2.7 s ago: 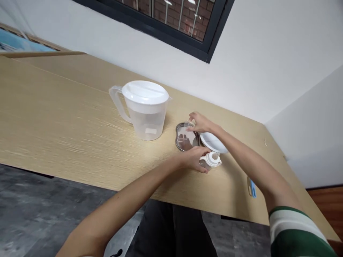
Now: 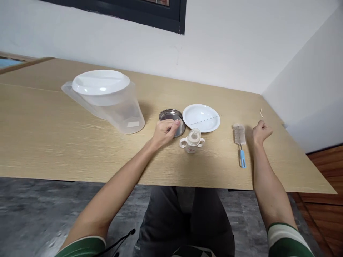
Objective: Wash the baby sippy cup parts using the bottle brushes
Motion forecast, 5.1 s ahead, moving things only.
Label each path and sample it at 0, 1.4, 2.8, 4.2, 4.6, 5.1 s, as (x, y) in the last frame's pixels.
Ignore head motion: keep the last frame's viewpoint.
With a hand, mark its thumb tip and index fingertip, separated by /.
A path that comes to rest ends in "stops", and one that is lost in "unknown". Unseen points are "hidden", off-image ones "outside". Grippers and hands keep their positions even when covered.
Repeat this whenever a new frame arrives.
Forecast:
clear dome cap: (195, 134) (195, 134) (195, 134) (195, 133) (201, 123) (219, 107)
left hand: (179, 122)/(172, 136) (179, 123)/(173, 138) (180, 128)/(178, 134) (197, 148)/(197, 144) (200, 147)/(196, 144) (199, 147)/(197, 141)

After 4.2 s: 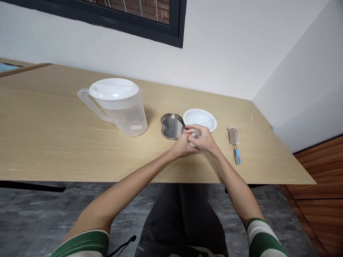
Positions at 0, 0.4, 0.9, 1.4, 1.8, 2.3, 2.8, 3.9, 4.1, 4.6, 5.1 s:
clear dome cap: (196, 133) (202, 124) (216, 111) (210, 123) (210, 126) (210, 124) (210, 121) (210, 121) (210, 121) hidden hidden
white screw collar with spout: hidden (195, 137) (195, 138) (196, 137) (196, 137) (194, 137) (195, 136) (193, 137) (195, 138) (200, 126) (200, 127)
left hand: (197, 148)/(198, 144) (200, 146)/(197, 144) (200, 147)/(197, 142) (203, 150)/(197, 134) (200, 150)/(197, 133) (200, 150)/(198, 137) (195, 148)/(194, 142) (198, 148)/(196, 143) (198, 149)/(195, 143) (200, 142)/(196, 130) (198, 134)/(196, 135)
right hand: (190, 137)/(185, 128) (199, 122)/(198, 121) (216, 107)/(217, 108) (204, 124)/(207, 120) (203, 126)/(207, 126) (199, 129)/(198, 126) (191, 144)/(197, 135) (200, 142)/(199, 117) (197, 147)/(193, 122) (203, 130)/(198, 118) (201, 131)/(202, 125)

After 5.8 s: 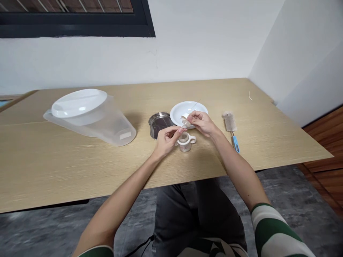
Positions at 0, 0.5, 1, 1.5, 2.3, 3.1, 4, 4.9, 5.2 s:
white screw collar with spout: (186, 120) (196, 106) (196, 116) (198, 115) (188, 123) (187, 120) stops
clear sippy cup straw: (183, 130) (182, 128) (183, 128) (183, 128) (184, 127) (190, 115) (197, 113) (197, 109) (198, 108)
left hand: (184, 130)/(186, 131) (182, 131)/(185, 131) (183, 131)/(185, 131) (183, 132)/(185, 131) (183, 132)/(184, 131) (187, 135)/(185, 131) (191, 148)/(187, 130) stops
right hand: (187, 118)/(189, 119) (198, 108)/(199, 110) (192, 113)/(196, 112) (194, 112)/(200, 109) (185, 123)/(186, 122) (200, 106)/(194, 105) (203, 106)/(206, 105) (203, 111)/(202, 105) (204, 111)/(203, 105)

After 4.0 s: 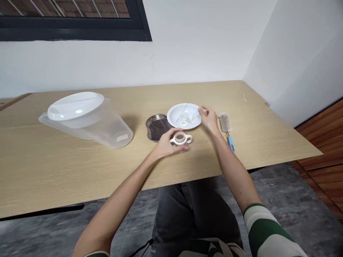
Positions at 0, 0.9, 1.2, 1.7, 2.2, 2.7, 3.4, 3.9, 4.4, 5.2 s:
clear sippy cup body with white handles: (181, 140) (181, 140) (181, 139) (181, 140) (182, 140) (182, 140) (183, 140) (182, 139) (182, 138) (186, 136)
clear sippy cup straw: (193, 114) (194, 111) (195, 110) (190, 111) (186, 114) stops
right hand: (199, 108)/(202, 107) (199, 113)/(198, 107) (200, 112)/(199, 107) (195, 107)/(198, 104) (191, 108)/(192, 106) (194, 111)/(191, 112) (178, 112)/(187, 119) (180, 146)/(182, 139) (181, 147)/(179, 137) (185, 144)/(184, 128)

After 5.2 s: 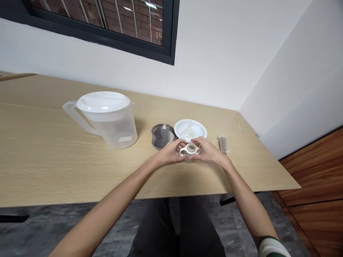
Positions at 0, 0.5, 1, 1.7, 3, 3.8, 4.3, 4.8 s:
translucent pitcher with white lid: (110, 120) (110, 120) (110, 122) (144, 111) (184, 130) (167, 109) (189, 115) (182, 116)
left hand: (190, 160)/(189, 145) (161, 130)/(159, 135) (66, 102)/(80, 114) (138, 61)/(116, 82) (200, 121)/(191, 118) (177, 92)/(165, 96) (208, 112)/(198, 108) (201, 109)/(190, 107)

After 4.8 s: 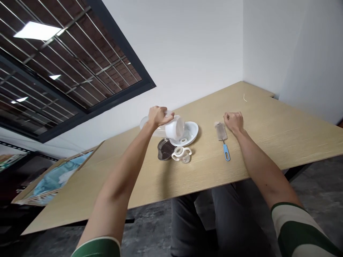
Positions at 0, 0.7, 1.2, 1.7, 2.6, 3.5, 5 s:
translucent pitcher with white lid: (164, 127) (156, 126) (165, 124) (135, 142) hidden (122, 157) (122, 157)
left hand: (172, 114)/(165, 117) (167, 110)/(160, 114) (176, 108)/(167, 112) (118, 131)/(118, 141) unknown

